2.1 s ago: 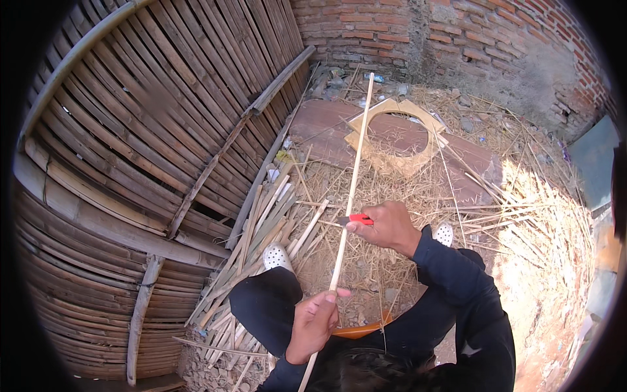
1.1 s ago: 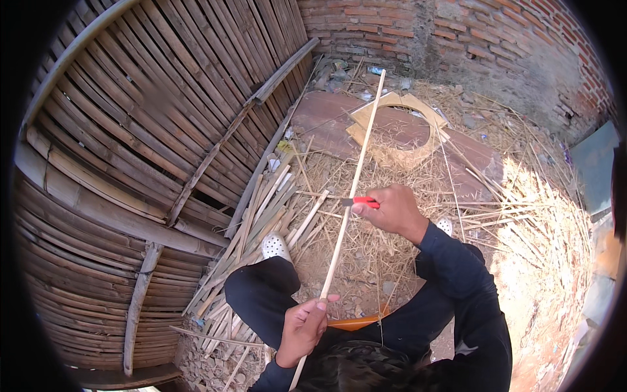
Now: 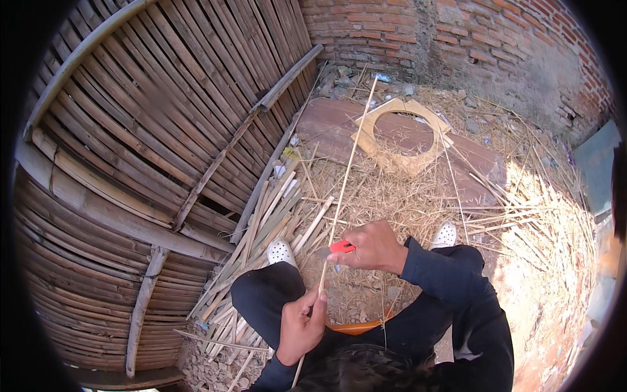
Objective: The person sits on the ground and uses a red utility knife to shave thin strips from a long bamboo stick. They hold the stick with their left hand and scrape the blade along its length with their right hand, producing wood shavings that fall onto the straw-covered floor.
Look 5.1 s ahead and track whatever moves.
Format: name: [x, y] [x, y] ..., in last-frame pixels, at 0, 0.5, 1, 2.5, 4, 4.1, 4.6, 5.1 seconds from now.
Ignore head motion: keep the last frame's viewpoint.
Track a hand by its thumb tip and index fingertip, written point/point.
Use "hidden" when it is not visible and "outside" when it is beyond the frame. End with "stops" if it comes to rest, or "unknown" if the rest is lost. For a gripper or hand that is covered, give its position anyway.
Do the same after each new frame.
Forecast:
red utility knife: [341, 247] [367, 187] [431, 135] [356, 223] hidden [474, 189] [440, 196] [520, 199]
thin shaved bamboo strip: [333, 231] [345, 230] [385, 235] [334, 226] [354, 239] [357, 231] [419, 215] [474, 166]
left hand: [325, 296]/[328, 283] [331, 303]/[336, 291] [345, 325]/[351, 314] [319, 276]/[326, 286] [326, 314]/[331, 325] [334, 296]/[339, 308] [409, 249]/[407, 256] [224, 227]/[230, 223]
right hand: [332, 253]/[353, 239] [349, 206]/[371, 204] [418, 130]/[429, 152] [339, 244]/[360, 233] [455, 183]/[468, 187] [463, 191]/[477, 193] [427, 193]/[420, 205] [524, 183]/[517, 188]

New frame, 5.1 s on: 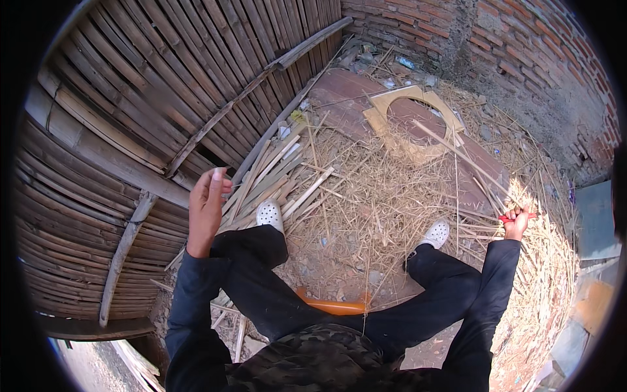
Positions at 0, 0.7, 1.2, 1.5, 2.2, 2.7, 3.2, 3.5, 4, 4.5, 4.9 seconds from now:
red utility knife: [517, 217] hidden hidden hidden hidden hidden hidden [499, 281] [408, 184] [477, 129] [448, 119]
thin shaved bamboo strip: [479, 171] hidden hidden hidden hidden hidden hidden [483, 241] stops
wide bamboo strip: hidden [233, 229] [233, 229] [233, 229] [233, 229] [227, 209] [206, 199] [212, 205] [306, 269] [344, 227] [353, 208]
pale bamboo slat: hidden [240, 319] [246, 305] [257, 296] [267, 305] stops
left hand: [216, 179]/[223, 176] [252, 291]/[256, 293] [258, 282]/[247, 277] [272, 286]/[263, 280] [256, 249]/[255, 241] [227, 219]/[228, 213] [192, 168]/[201, 163] [207, 175]/[226, 162] [341, 241]/[355, 232] [330, 252]/[341, 239] [341, 227]/[354, 220]
right hand: [524, 202]/[516, 204] [446, 264]/[442, 271] [448, 279]/[444, 286] [450, 286]/[445, 292] [450, 290]/[445, 296] [447, 290]/[443, 295] [457, 281]/[451, 284] [498, 267]/[489, 267] [377, 181]/[367, 188] [460, 116]/[446, 126] [437, 110]/[425, 117]

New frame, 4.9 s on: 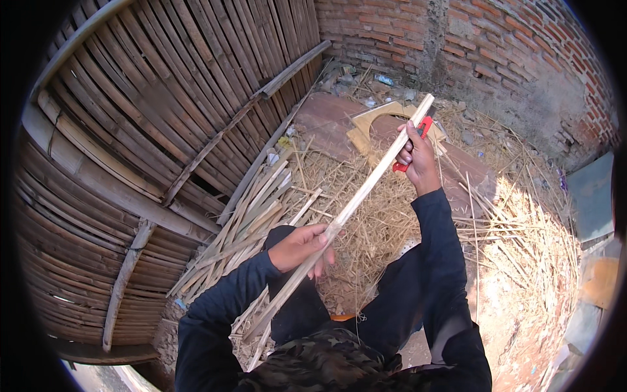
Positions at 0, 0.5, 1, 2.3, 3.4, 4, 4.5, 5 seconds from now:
red utility knife: [421, 130] [373, 183] [374, 188] [371, 163] [333, 200] [364, 166] [367, 168] [428, 156]
wide bamboo strip: [339, 222] [340, 198] [341, 226] [326, 238] [304, 238] [316, 249] [315, 248] [301, 256]
left hand: [329, 240]/[341, 234] [352, 207]/[351, 202] [350, 264]/[342, 246] [334, 285]/[319, 265] [295, 276]/[303, 276] [306, 296]/[306, 291] [299, 294]/[305, 291] [279, 317]/[287, 316]
right hand: [411, 124]/[401, 131] [365, 185]/[380, 193] [361, 194]/[383, 195] [356, 172]/[380, 166] [325, 204]/[348, 200] [354, 173]/[375, 168] [357, 174]/[376, 169] [415, 160]/[423, 169]

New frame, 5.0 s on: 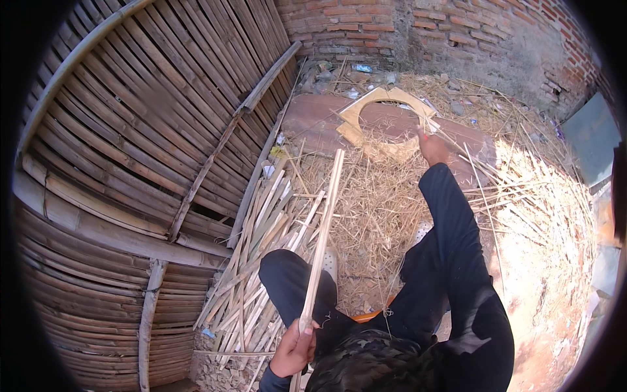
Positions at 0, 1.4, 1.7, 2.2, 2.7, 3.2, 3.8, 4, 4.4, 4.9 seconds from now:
red utility knife: [423, 135] [430, 174] [377, 161] [362, 183] [346, 203] [335, 237] [334, 224] [348, 172] [377, 131] [351, 194]
wide bamboo strip: [317, 265] [301, 251] [319, 244] [314, 232] [307, 239] [318, 239] [316, 242] [327, 248] [342, 250] [305, 238]
left hand: [309, 330]/[316, 328] [298, 294]/[311, 295] [310, 277]/[328, 276] [302, 266]/[323, 265] [297, 268]/[319, 269] [307, 258]/[327, 269] [310, 264]/[326, 279] [318, 277]/[332, 292] [332, 297]/[342, 314] [307, 270]/[315, 282]
right hand: [411, 142]/[420, 148] [420, 164]/[434, 173] [378, 167]/[387, 169] [360, 190]/[366, 189] [339, 216]/[347, 205] [328, 250]/[348, 231] [325, 226]/[348, 212] [336, 184]/[359, 178] [374, 128]/[389, 134] [340, 206]/[359, 199]

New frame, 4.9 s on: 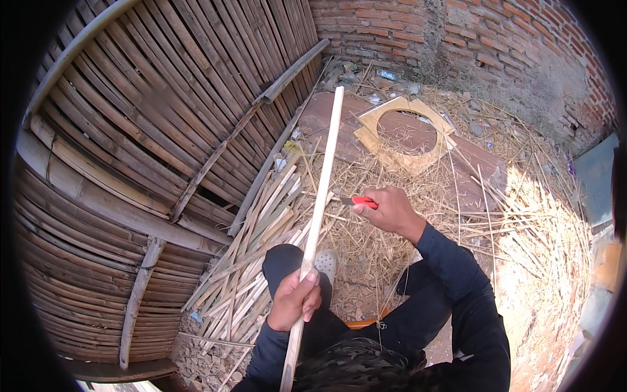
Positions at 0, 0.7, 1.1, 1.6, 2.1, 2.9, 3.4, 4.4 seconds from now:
red utility knife: [363, 202] [343, 213] [342, 231] [402, 137] [361, 210] [356, 187] [451, 143] [350, 206]
wide bamboo strip: [312, 240] [316, 240] [321, 246] [355, 249] [320, 235] [325, 240] [357, 259] [324, 226]
left hand: [310, 272]/[316, 285] [315, 268]/[320, 282] [316, 271]/[322, 285] [343, 298]/[343, 311] [321, 270]/[326, 274] [330, 281]/[334, 284] [342, 310]/[344, 311] [323, 264]/[330, 270]
right hand: [352, 212]/[371, 208] [332, 218]/[357, 207] [330, 246]/[356, 227] [394, 134]/[408, 146] [351, 220]/[375, 215] [349, 189]/[372, 182] [442, 135]/[443, 155] [334, 228]/[360, 215]

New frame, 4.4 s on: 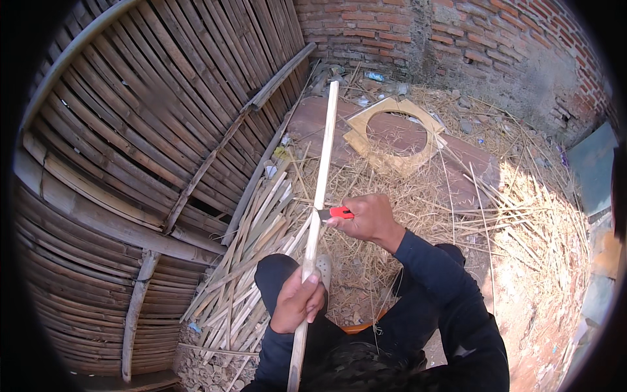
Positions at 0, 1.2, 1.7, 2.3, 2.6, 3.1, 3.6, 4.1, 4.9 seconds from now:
red utility knife: [340, 213] [405, 158] [373, 181] [359, 175] [330, 215] [345, 184] [386, 142] [420, 151] [329, 223]
wide bamboo strip: [313, 235] [321, 242] [305, 218] [333, 216] [312, 207] [317, 209] [338, 236] [327, 236] [308, 219]
left hand: [314, 273]/[322, 278] [325, 271]/[328, 260] [322, 204]/[327, 205] [339, 242]/[337, 238] [323, 231]/[321, 227] [330, 239]/[325, 232] [345, 272]/[340, 266] [336, 273]/[333, 270] [320, 245]/[316, 241]
right hand: [324, 236]/[351, 221] [394, 154]/[409, 177] [362, 185]/[374, 190] [343, 186]/[363, 190] [317, 227]/[341, 214] [334, 188]/[357, 180] [376, 138]/[392, 147] [411, 146]/[425, 165] [318, 232]/[340, 219]

